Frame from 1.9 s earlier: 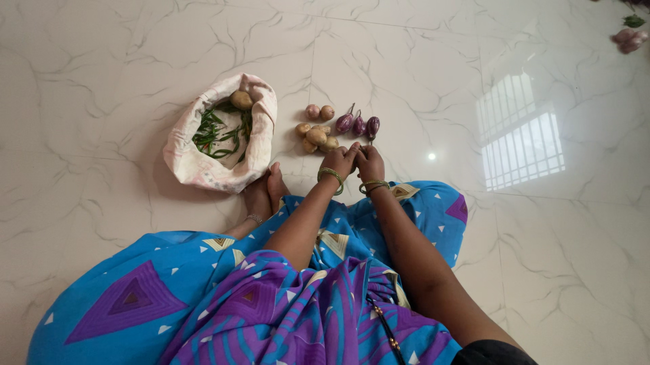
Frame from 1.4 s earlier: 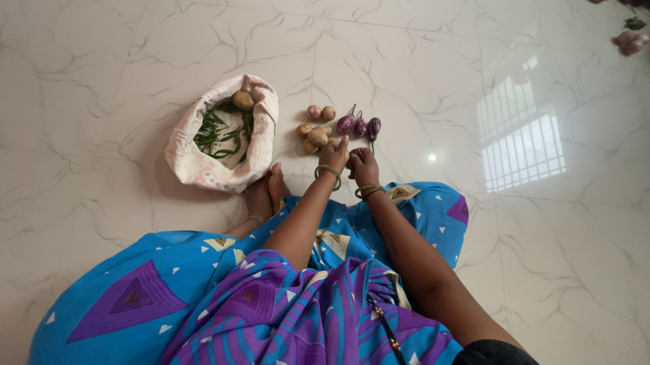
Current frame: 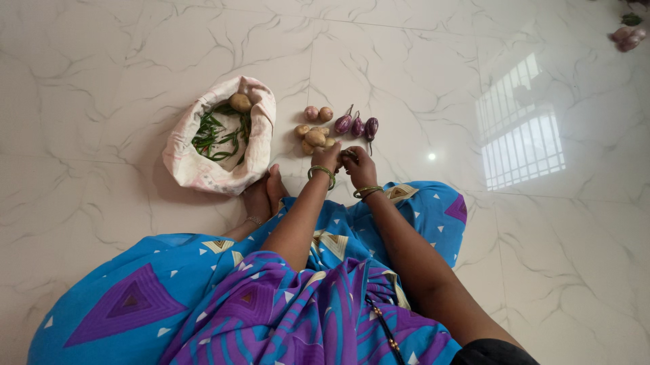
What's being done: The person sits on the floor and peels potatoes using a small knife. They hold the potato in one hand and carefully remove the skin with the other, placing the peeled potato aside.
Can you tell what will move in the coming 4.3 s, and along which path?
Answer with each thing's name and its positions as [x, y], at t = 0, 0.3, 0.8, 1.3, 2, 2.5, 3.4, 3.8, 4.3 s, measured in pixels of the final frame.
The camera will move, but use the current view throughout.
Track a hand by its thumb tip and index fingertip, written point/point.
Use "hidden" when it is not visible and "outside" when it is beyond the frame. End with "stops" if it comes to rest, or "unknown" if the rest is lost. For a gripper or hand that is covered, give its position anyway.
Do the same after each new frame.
right hand: [344, 157]/[346, 151] [340, 162]/[343, 154] [343, 159]/[347, 154] [349, 156]/[351, 154] [346, 157]/[347, 156] [344, 159]/[342, 158] [343, 161]/[341, 159] [338, 160]/[338, 162] [335, 162]/[335, 163]

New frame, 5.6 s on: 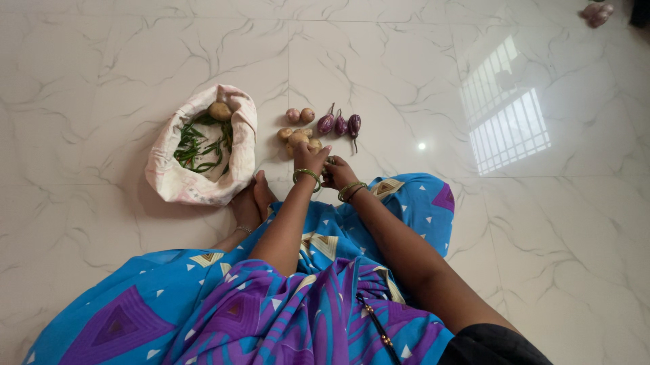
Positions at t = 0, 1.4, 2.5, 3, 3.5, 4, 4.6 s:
left hand: [331, 147]/[311, 148] [327, 146]/[316, 147] [339, 148]/[329, 149] [328, 144]/[324, 150] [329, 147]/[323, 148] [323, 145]/[317, 151] [320, 138]/[319, 152]
right hand: [325, 162]/[324, 163] [332, 156]/[332, 157] [341, 152]/[337, 155] [334, 155]/[332, 158] stops

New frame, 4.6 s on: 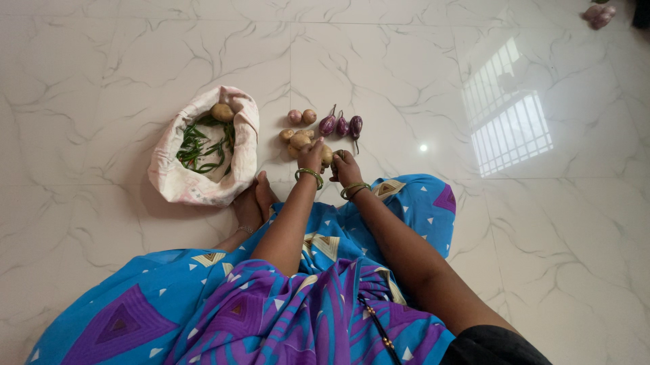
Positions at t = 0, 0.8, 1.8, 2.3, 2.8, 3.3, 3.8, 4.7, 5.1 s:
left hand: [322, 138]/[321, 152] [323, 137]/[318, 149] [314, 139]/[321, 153] [307, 137]/[315, 153] [322, 139]/[327, 154] [331, 141]/[329, 159] [326, 143]/[322, 156] [315, 145]/[315, 152] [328, 146]/[331, 158]
right hand: [335, 155]/[332, 157] [331, 157]/[331, 158] [331, 156]/[331, 155] [324, 163]/[327, 165] [335, 157]/[335, 157] [338, 157]/[338, 157] [331, 160]/[333, 160] [322, 166]/[328, 156] [340, 153]/[342, 150]

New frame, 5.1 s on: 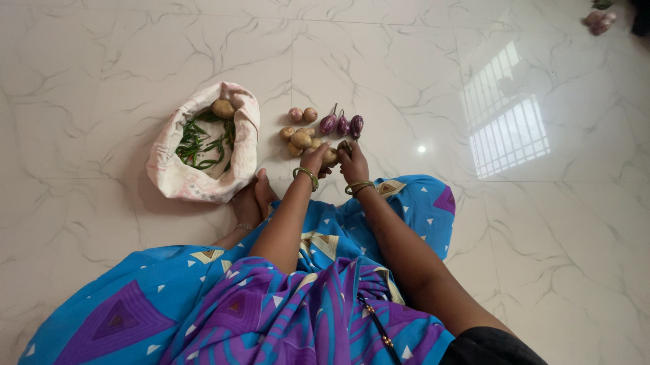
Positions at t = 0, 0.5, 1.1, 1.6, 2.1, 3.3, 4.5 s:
small dark peeling knife: [344, 148] [334, 150] [342, 153] [340, 148] [345, 145] [329, 154] [331, 157]
left hand: [328, 143]/[330, 155] [328, 139]/[327, 151] [333, 135]/[327, 145] [334, 139]/[328, 153] [331, 133]/[324, 154] [322, 136]/[323, 154] [318, 132]/[321, 148]
right hand: [340, 150]/[342, 146] [333, 153]/[337, 146] [337, 155]/[335, 157] [338, 151]/[342, 144] [341, 150]/[342, 147] [331, 158]/[331, 150] [331, 161]/[333, 155]

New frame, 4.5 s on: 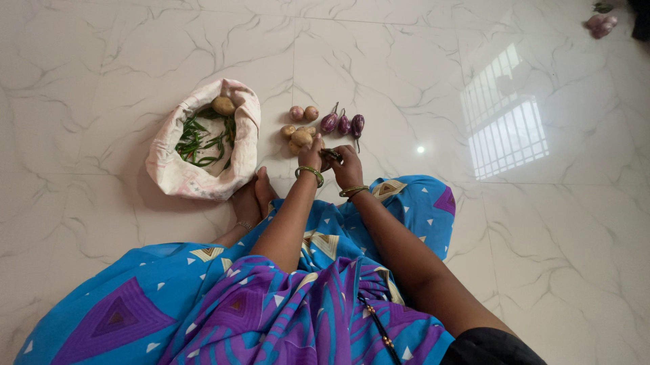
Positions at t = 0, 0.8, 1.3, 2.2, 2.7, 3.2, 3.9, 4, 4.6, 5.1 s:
left hand: [318, 130]/[321, 146] [320, 135]/[318, 145] [312, 131]/[315, 144] [306, 128]/[315, 139] [321, 129]/[324, 143] [318, 136]/[326, 149] [323, 138]/[329, 147] [329, 139]/[330, 149] [327, 139]/[327, 146] [313, 136]/[315, 141]

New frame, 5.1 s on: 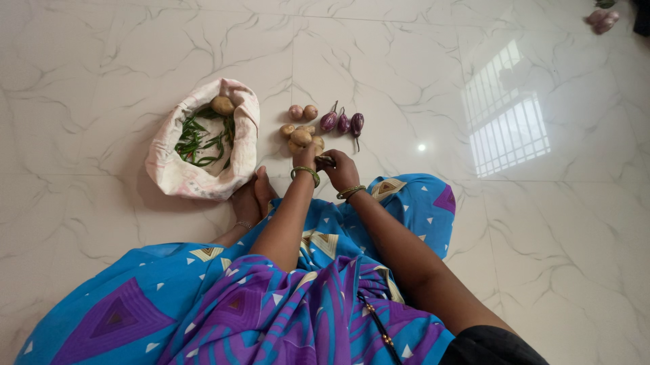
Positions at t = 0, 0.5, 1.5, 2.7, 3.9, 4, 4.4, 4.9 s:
small dark peeling knife: [325, 160] [335, 151] [336, 151] [327, 154] [328, 155] [326, 156] [338, 148] [335, 150]
left hand: [312, 136]/[314, 142] [318, 140]/[324, 146] [317, 136]/[321, 145] [319, 133]/[314, 141] [318, 133]/[319, 143] [317, 134]/[316, 141] [326, 139]/[325, 148] [320, 136]/[321, 144]
right hand: [324, 166]/[325, 156] [334, 155]/[334, 148] [333, 155]/[335, 146] [327, 161]/[327, 152] [326, 159]/[325, 153] [325, 163]/[325, 154] [335, 153]/[336, 147] [331, 154]/[332, 148]

